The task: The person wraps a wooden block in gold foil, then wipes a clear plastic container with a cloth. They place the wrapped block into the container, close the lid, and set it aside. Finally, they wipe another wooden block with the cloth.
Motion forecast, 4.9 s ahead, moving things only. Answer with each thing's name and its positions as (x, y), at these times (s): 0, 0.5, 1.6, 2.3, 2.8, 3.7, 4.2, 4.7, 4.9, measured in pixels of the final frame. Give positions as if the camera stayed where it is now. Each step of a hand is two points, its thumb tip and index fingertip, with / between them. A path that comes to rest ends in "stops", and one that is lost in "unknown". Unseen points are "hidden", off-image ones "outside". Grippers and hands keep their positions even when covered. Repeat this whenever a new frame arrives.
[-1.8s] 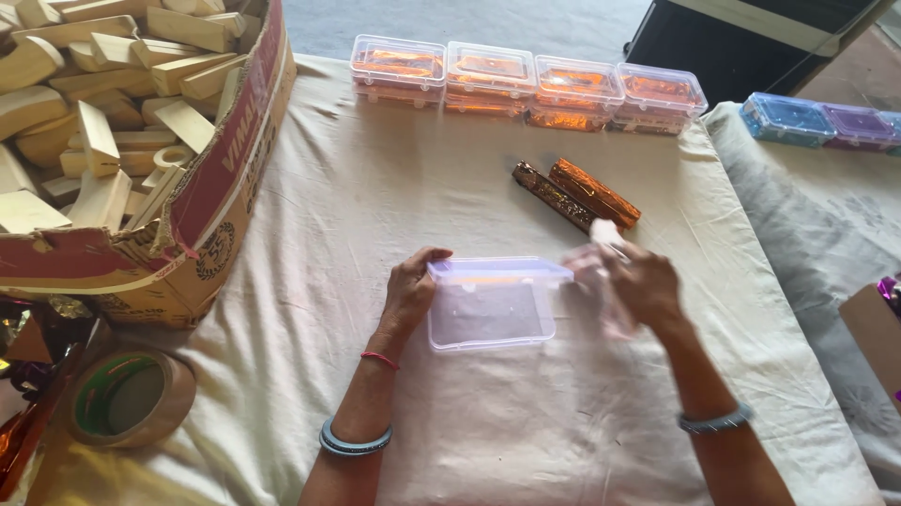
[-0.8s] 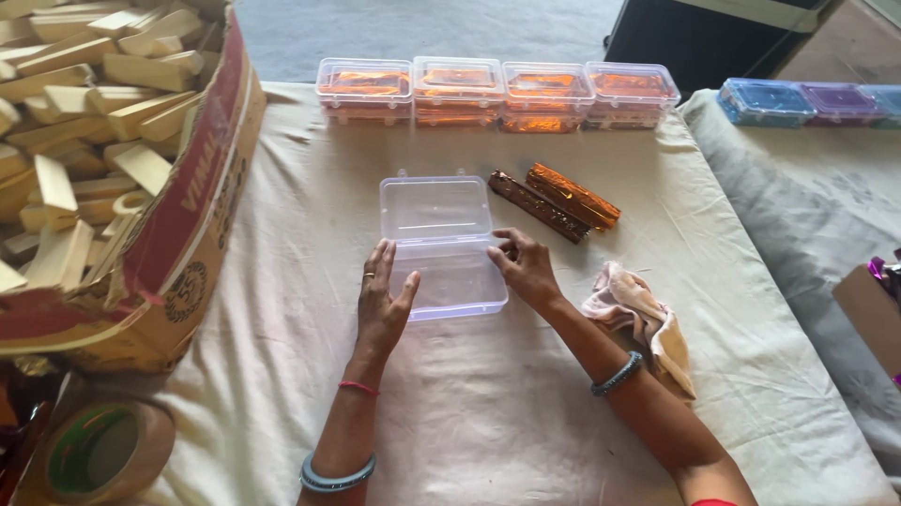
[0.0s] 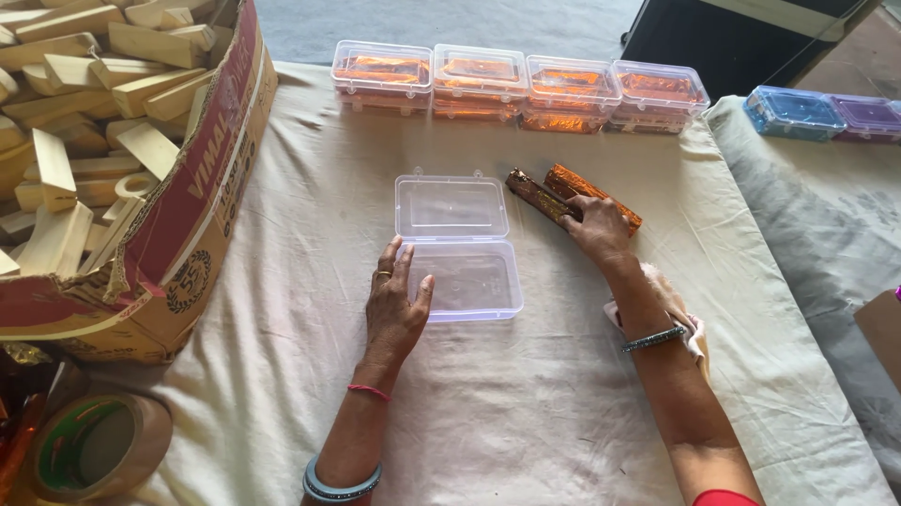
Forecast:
dark copper foil-wrapped block: (548, 201) (554, 213) (453, 264) (460, 260) (453, 257) stops
orange-gold foil-wrapped block: (591, 194) (591, 194) (591, 194) (591, 194) (591, 194) (591, 194) (587, 198) (579, 198) (559, 210)
left hand: (429, 279)/(410, 248) (425, 277)/(409, 248) (412, 287)/(408, 255) (417, 279)/(406, 250) (416, 281)/(403, 253) (417, 279)/(408, 264) (407, 270)/(387, 245) stops
right hand: (559, 217)/(567, 200) (563, 227)/(566, 214) (469, 272)/(466, 252) (500, 264)/(500, 239) (499, 253)/(499, 247) (509, 240)/(509, 237) (606, 198)/(608, 194) (585, 215)/(600, 195) (569, 224)/(569, 208)

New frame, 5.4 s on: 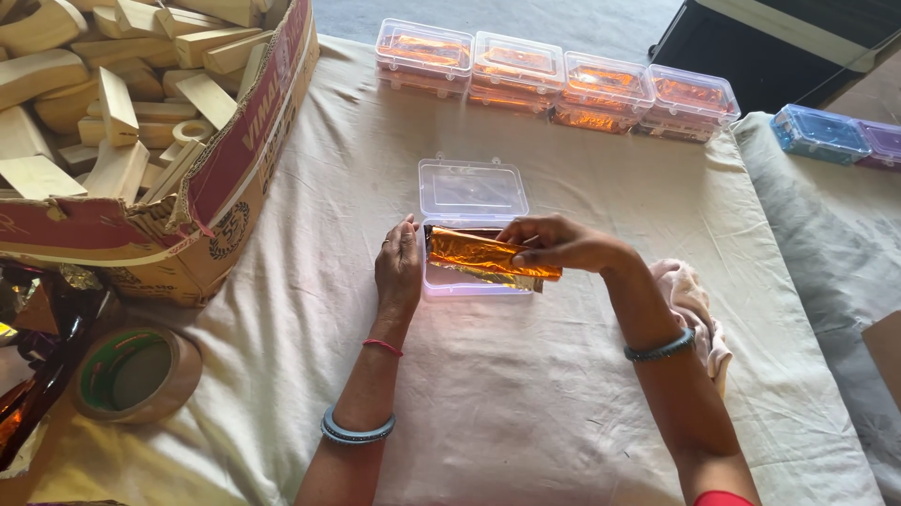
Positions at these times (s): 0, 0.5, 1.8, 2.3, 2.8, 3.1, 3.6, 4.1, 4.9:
clear plastic container with hinged lid: (476, 242) (477, 241) (478, 241) (478, 238) (482, 243) (482, 243) (504, 244) (508, 257) (508, 260)
orange-gold foil-wrapped block: (493, 256) (490, 270) (488, 267) (488, 264) (493, 267) (510, 269) stops
left hand: (407, 228)/(411, 216) (444, 248)/(442, 235) (444, 263)/(440, 254) (436, 260)/(437, 261) (433, 259)/(434, 235) (437, 256)/(428, 209) (448, 268)/(445, 211) (429, 227)/(429, 206) (456, 257)/(455, 218)
right hand: (517, 264)/(497, 246) (498, 273)/(489, 262) (514, 265)/(511, 254) (530, 268)/(527, 264) (530, 262)/(531, 241) (534, 249)/(542, 219) (574, 216)/(571, 202) (577, 217)/(550, 224) (544, 249)/(543, 238)

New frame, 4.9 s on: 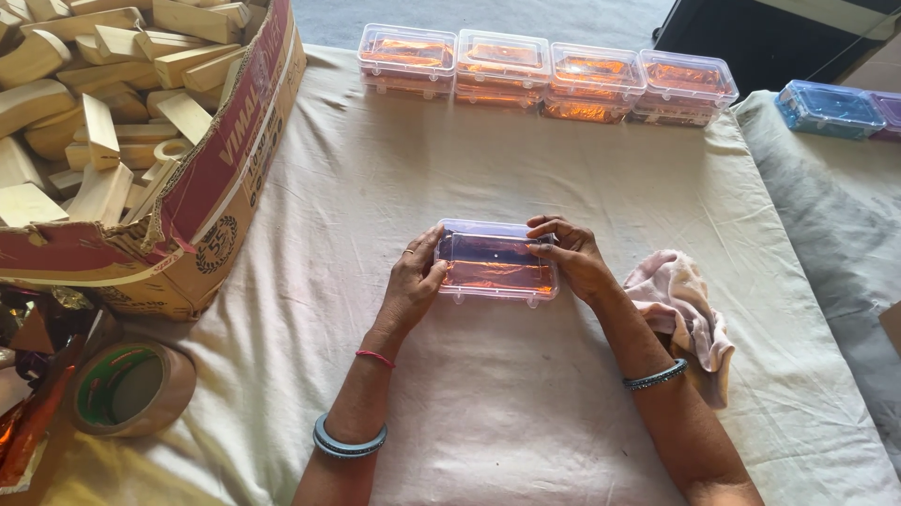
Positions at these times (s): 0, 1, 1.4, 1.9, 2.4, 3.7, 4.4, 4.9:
clear plastic container with hinged lid: (497, 261) (495, 249) (505, 244) (498, 234) (488, 227) (503, 216) (509, 213) (541, 192)
dark copper foil-wrapped block: (494, 250) (494, 250) (495, 247) (489, 233) (478, 225) (491, 212) (500, 206) (528, 190)
orange-gold foil-wrapped block: (496, 277) (496, 277) (501, 267) (494, 254) (489, 245) (499, 234) (507, 231) (538, 215)
left hand: (443, 262)/(440, 223) (440, 264)/(438, 225) (442, 261)/(431, 222) (436, 248)/(420, 228) (431, 244)/(425, 235) (433, 253)/(437, 251) (446, 254)/(442, 251) (452, 258)/(455, 254)
right hand: (533, 248)/(531, 238) (531, 255)/(545, 240) (539, 257)/(545, 243) (540, 255)/(543, 233) (535, 256)/(537, 229) (538, 256)/(545, 237) (547, 252)/(546, 239) (576, 235)/(569, 226)

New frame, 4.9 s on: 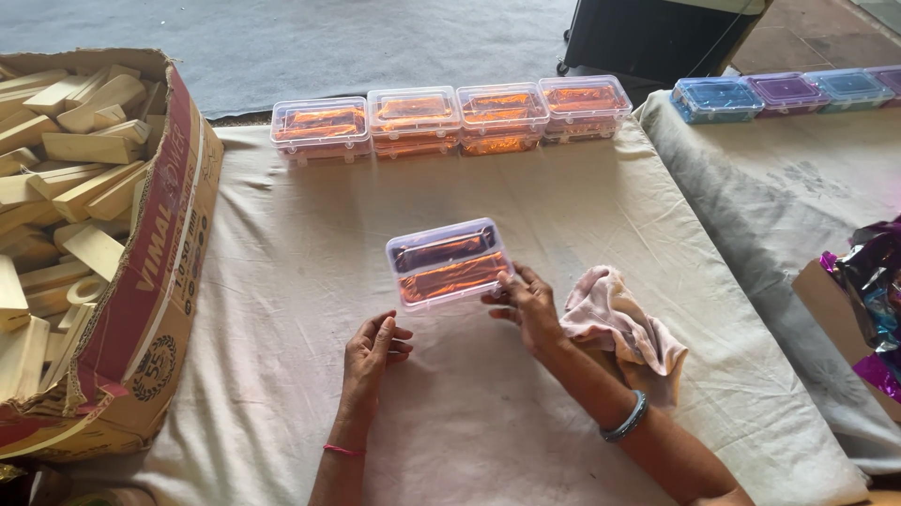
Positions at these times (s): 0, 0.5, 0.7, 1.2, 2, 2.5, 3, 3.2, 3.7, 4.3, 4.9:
clear plastic container with hinged lid: (449, 263) (521, 183) (581, 133) (609, 76) (568, 66) (557, 66) (546, 101) stops
dark copper foil-wrapped block: (445, 250) (519, 180) (587, 129) (617, 73) (571, 62) (557, 61) (543, 92) stops
orange-gold foil-wrapped block: (455, 278) (526, 205) (585, 157) (612, 95) (576, 77) (563, 75) (551, 111) stops
pale pink cloth: (622, 327) (622, 327) (622, 327) (622, 327) (622, 327) (622, 327) (622, 327) (622, 327) (575, 332) (427, 329) (460, 349)
left hand: (390, 321)/(396, 312) (401, 331)/(405, 322) (403, 333)/(404, 323) (399, 338)/(400, 327) (384, 357)/(390, 340) (384, 356)/(391, 338) (380, 345)/(381, 332) (379, 341)/(380, 328) (380, 346)/(378, 332) (385, 342)/(383, 328) (392, 345)/(391, 331)
right hand: (504, 274)/(500, 263) (579, 210)/(574, 212) (638, 168)/(640, 170) (667, 102)/(667, 109) (635, 91)/(631, 95) (632, 91)/(628, 95) (586, 169)/(584, 172) (562, 265)/(565, 246) (569, 348)/(568, 331) (433, 340)/(426, 313) (454, 329)/(466, 334)

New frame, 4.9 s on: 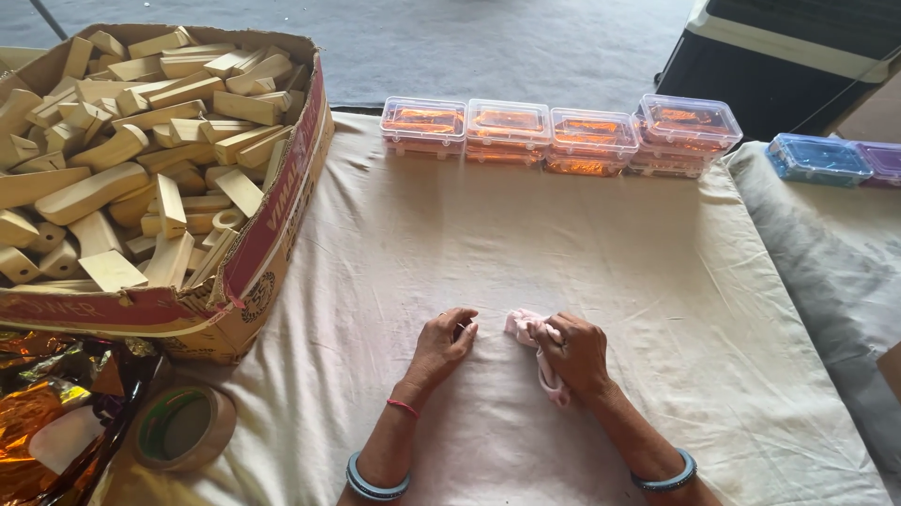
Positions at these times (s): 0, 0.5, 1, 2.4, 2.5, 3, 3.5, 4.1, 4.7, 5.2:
pale pink cloth: (536, 344) (543, 346) (540, 347) (538, 345) (537, 347) (543, 348) (569, 317) (515, 319) (525, 317) (531, 316)
plain wooden block: (170, 204) (170, 204) (170, 204) (148, 184) (138, 181) (340, 225) (503, 311) (491, 324) (495, 318) (499, 313)
left hand: (475, 327)/(474, 314) (384, 328)/(390, 295) (143, 199)/(137, 184) (124, 185)/(126, 177) (114, 185)/(117, 173) (336, 247)/(322, 223) (500, 328)/(491, 302) (486, 336)/(480, 291) (488, 337)/(478, 289) (489, 337)/(484, 296)
right hand: (534, 325)/(543, 332) (526, 348)/(526, 319) (525, 344)/(527, 322) (525, 342)/(525, 317) (529, 339)/(525, 313) (537, 376)/(529, 334) (564, 310)/(569, 297) (513, 327)/(511, 301) (518, 320)/(517, 295) (518, 310)/(525, 286)

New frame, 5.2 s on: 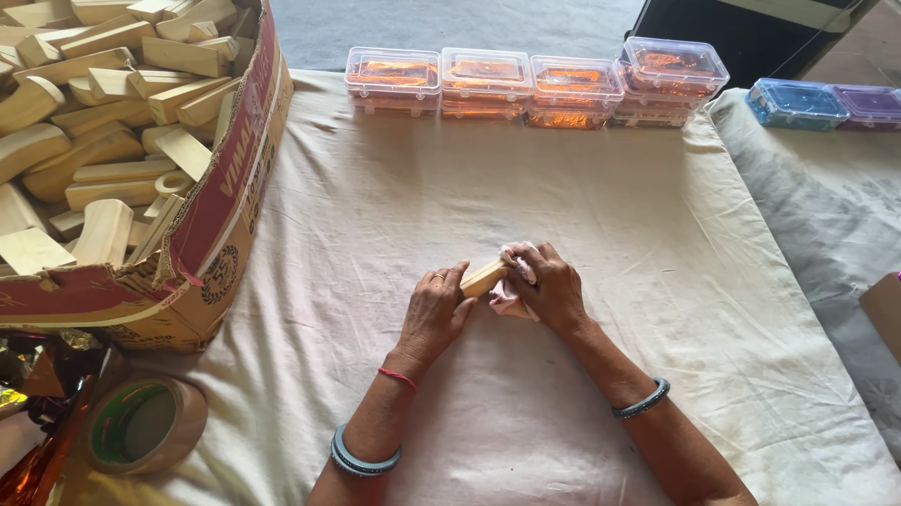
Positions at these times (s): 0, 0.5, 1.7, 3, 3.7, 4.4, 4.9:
pale pink cloth: (515, 280) (493, 279) (473, 281) (495, 283) (471, 285) (495, 296) (487, 311)
plain wooden block: (481, 278) (469, 283) (481, 270) (468, 279) (453, 285) (470, 287) (467, 283)
left hand: (472, 304)/(465, 262) (467, 298)/(452, 248) (473, 297)/(458, 259) (441, 271)/(469, 289) (443, 278)/(469, 276) (456, 279)/(471, 280) (454, 279)/(466, 271)
right hand: (502, 274)/(508, 248) (481, 296)/(478, 266) (466, 314)/(457, 284) (481, 302)/(477, 254) (468, 331)/(457, 286) (486, 302)/(487, 272) (475, 310)/(478, 276)

